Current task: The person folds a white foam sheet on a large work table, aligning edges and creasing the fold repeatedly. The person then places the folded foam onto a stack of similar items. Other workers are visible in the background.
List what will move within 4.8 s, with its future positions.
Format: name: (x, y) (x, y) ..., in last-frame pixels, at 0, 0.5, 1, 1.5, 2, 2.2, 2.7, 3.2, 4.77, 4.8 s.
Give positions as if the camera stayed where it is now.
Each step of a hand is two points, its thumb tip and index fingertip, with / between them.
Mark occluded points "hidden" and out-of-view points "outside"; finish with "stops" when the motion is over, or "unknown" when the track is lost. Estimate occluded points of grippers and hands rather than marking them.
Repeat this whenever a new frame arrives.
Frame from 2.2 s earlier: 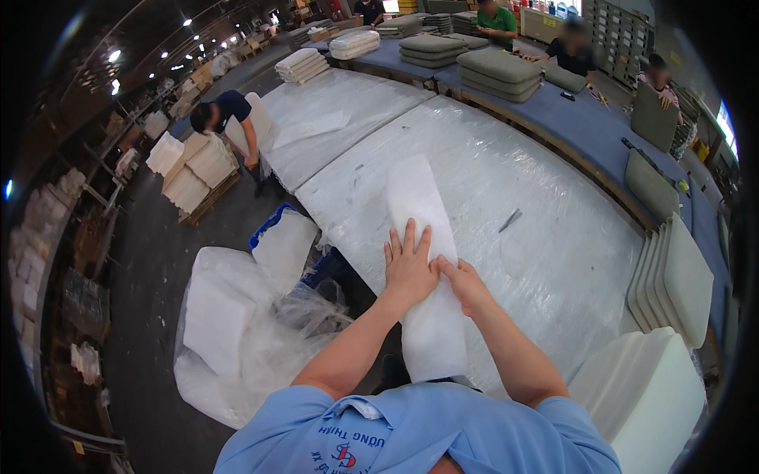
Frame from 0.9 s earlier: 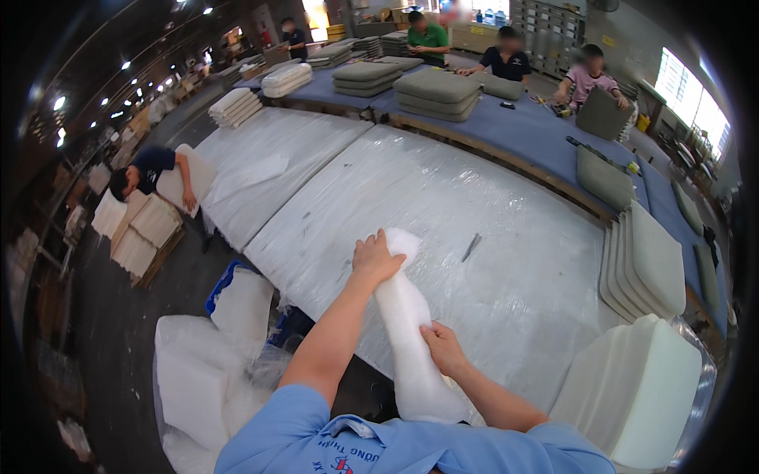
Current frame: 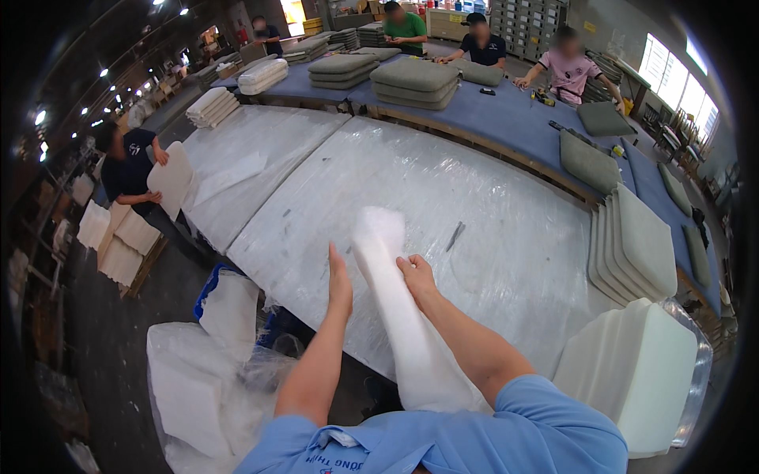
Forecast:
foam pad wrapped in white batting: (401, 306) (392, 321) (407, 322) (410, 319) (401, 316) (405, 311) (412, 314) (406, 324) (390, 322) (390, 323)
left hand: (346, 254)/(346, 251) (383, 374)/(403, 356) (436, 378)/(431, 341) (428, 380)/(423, 342) (402, 362)/(385, 332) (393, 356)/(407, 344) (405, 314)/(388, 281) (409, 355)/(378, 316) (407, 359)/(378, 324) (406, 359)/(376, 324)
right hand: (396, 256)/(399, 264) (389, 260)/(394, 266) (400, 256)/(400, 266) (426, 337)/(415, 342) (429, 342)/(424, 344) (432, 342)/(424, 336) (420, 346)/(420, 354) (411, 350)/(414, 358) (397, 333)/(402, 347) (396, 333)/(401, 347)

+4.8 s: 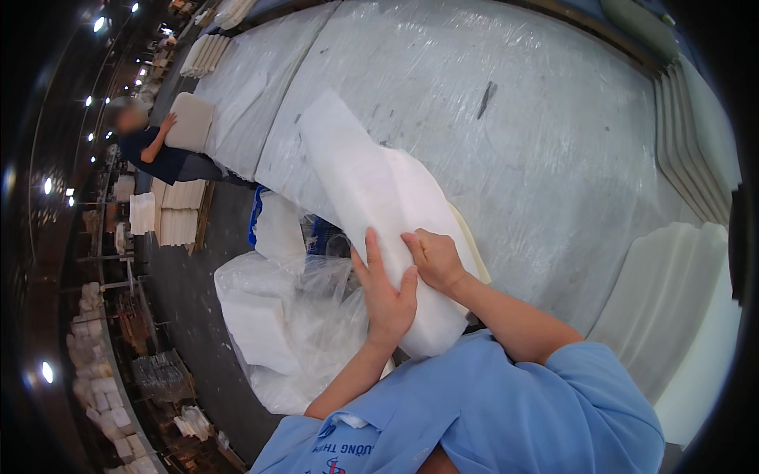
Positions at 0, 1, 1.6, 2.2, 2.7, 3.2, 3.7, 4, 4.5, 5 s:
foam pad wrapped in white batting: (391, 225) (396, 243) (392, 234) (387, 232) (387, 229) (390, 233) (400, 219) (399, 223) (393, 231) (393, 228)
left hand: (411, 271)/(367, 234) (397, 270)/(353, 236) (399, 271)/(355, 235) (366, 219)/(325, 208) (375, 215)/(320, 196) (380, 218)/(323, 200) (381, 219)/(325, 199) (380, 217)/(328, 192) (360, 171)/(321, 153) (356, 177)/(321, 148)
right hand: (404, 236)/(415, 250) (415, 283)/(427, 289) (433, 206)/(428, 213) (385, 206)/(395, 223) (384, 196)/(392, 211) (376, 193)/(389, 212) (446, 205)/(446, 207) (370, 142)/(371, 155) (368, 160)/(378, 175) (405, 162)/(410, 168)

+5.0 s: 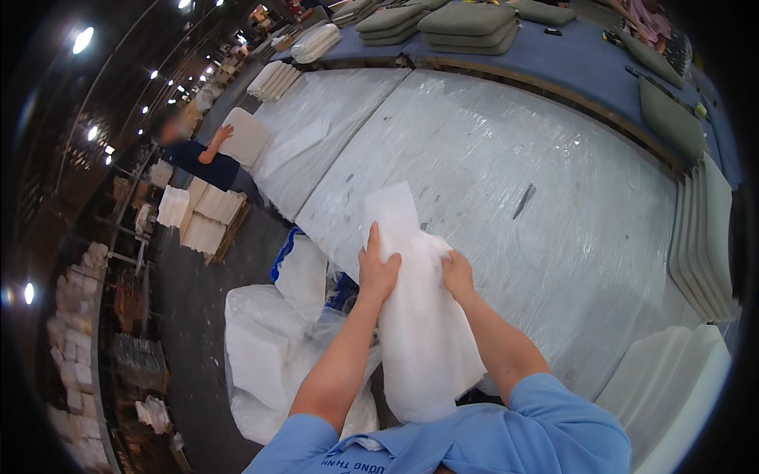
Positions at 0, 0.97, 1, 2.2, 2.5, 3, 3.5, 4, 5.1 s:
foam pad wrapped in white batting: (420, 306) (420, 310) (420, 312) (426, 319) (421, 326) (425, 324) (425, 324) (430, 318) (428, 266)
left hand: (400, 254)/(375, 219) (400, 224)/(394, 210) (400, 225)/(395, 211) (400, 220)/(401, 209) (394, 224)/(394, 214) (394, 224)/(394, 213) (395, 221)/(395, 211) (402, 218)/(401, 206) (404, 236)/(418, 222)
right hand: (443, 249)/(446, 254) (415, 222)/(420, 240) (415, 224)/(420, 242) (423, 242)/(431, 242) (408, 236)/(411, 239) (430, 298)/(433, 301) (420, 273)/(425, 281) (426, 244)/(432, 252) (438, 205)/(440, 227)

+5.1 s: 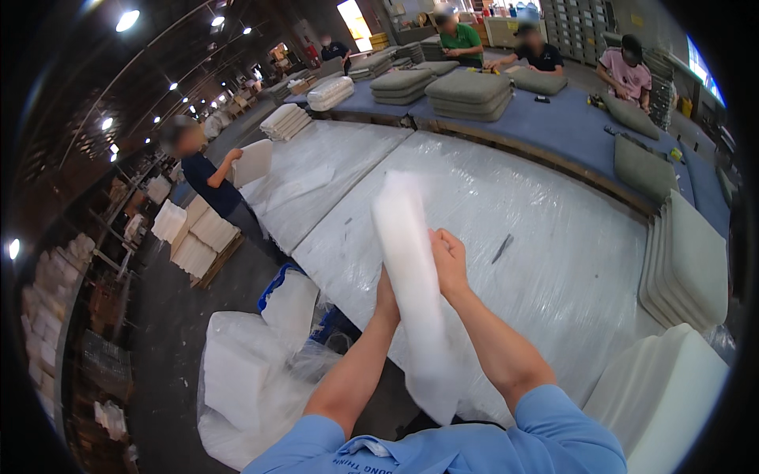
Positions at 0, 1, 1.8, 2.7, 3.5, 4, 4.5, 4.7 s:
foam pad wrapped in white batting: (415, 284) (437, 279) (426, 273) (408, 282) (410, 273) (406, 273) (412, 268) (406, 275)
left hand: (397, 259)/(408, 250) (442, 283)/(457, 277) (446, 272)/(453, 263) (414, 336)/(392, 294) (422, 339)/(400, 289) (421, 339)/(398, 289) (412, 333)/(402, 287) (391, 300)/(384, 268)
right hand: (426, 234)/(426, 252) (498, 288)/(503, 277) (462, 299)/(449, 312) (451, 326)/(448, 330) (435, 297)/(437, 303) (422, 300)/(428, 313) (407, 281)/(414, 287) (410, 286)/(417, 295)

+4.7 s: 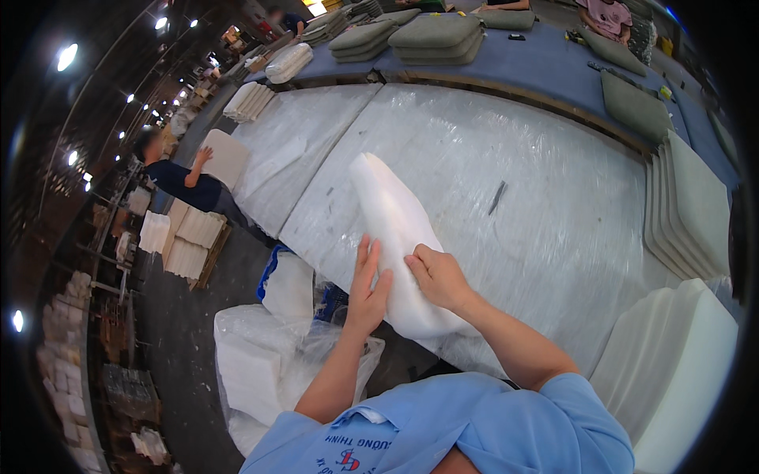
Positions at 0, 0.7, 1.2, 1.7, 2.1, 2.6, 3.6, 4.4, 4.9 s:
foam pad wrapped in white batting: (403, 246) (412, 243) (414, 252) (413, 249) (412, 241) (406, 242) (441, 262) (436, 268) (429, 265)
left hand: (391, 278)/(378, 243) (403, 262)/(401, 227) (409, 251)/(416, 234) (410, 244)/(417, 237) (406, 219)/(430, 224) (403, 219)/(423, 218) (423, 270)/(437, 262) (410, 187)/(414, 180) (397, 186)/(390, 166)
right hand: (409, 258)/(418, 266) (423, 246)/(431, 258) (446, 267)/(445, 268) (434, 271)/(442, 278) (418, 264)/(433, 278) (436, 253)/(445, 265) (466, 261)/(463, 276) (422, 196)/(428, 207) (413, 191)/(414, 210)

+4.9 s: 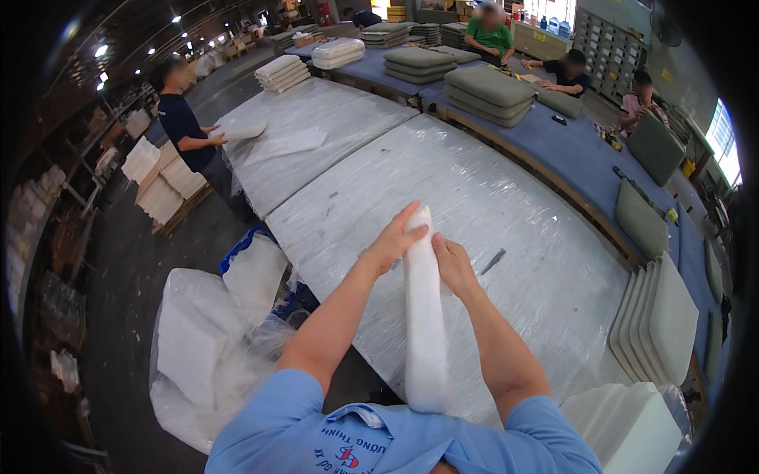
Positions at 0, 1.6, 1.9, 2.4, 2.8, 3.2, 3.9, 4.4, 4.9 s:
foam pad wrapped in white batting: (425, 308) (420, 319) (408, 315) (416, 325) (415, 312) (449, 301) (417, 316) (434, 321) (433, 317)
left hand: (423, 224)/(420, 201) (431, 215)/(409, 226) (419, 214)/(415, 217) (442, 289)/(435, 288) (389, 307)/(386, 285) (435, 318)/(440, 309) (408, 300)/(423, 292) (431, 369)/(437, 335) (421, 378)/(429, 341)
right hand: (435, 234)/(426, 251) (422, 252)/(420, 252) (431, 280)/(429, 280) (437, 319)/(434, 308) (453, 347)/(447, 340) (455, 310)/(449, 304) (456, 291)/(449, 286) (440, 328)/(453, 307) (447, 335)/(436, 339)

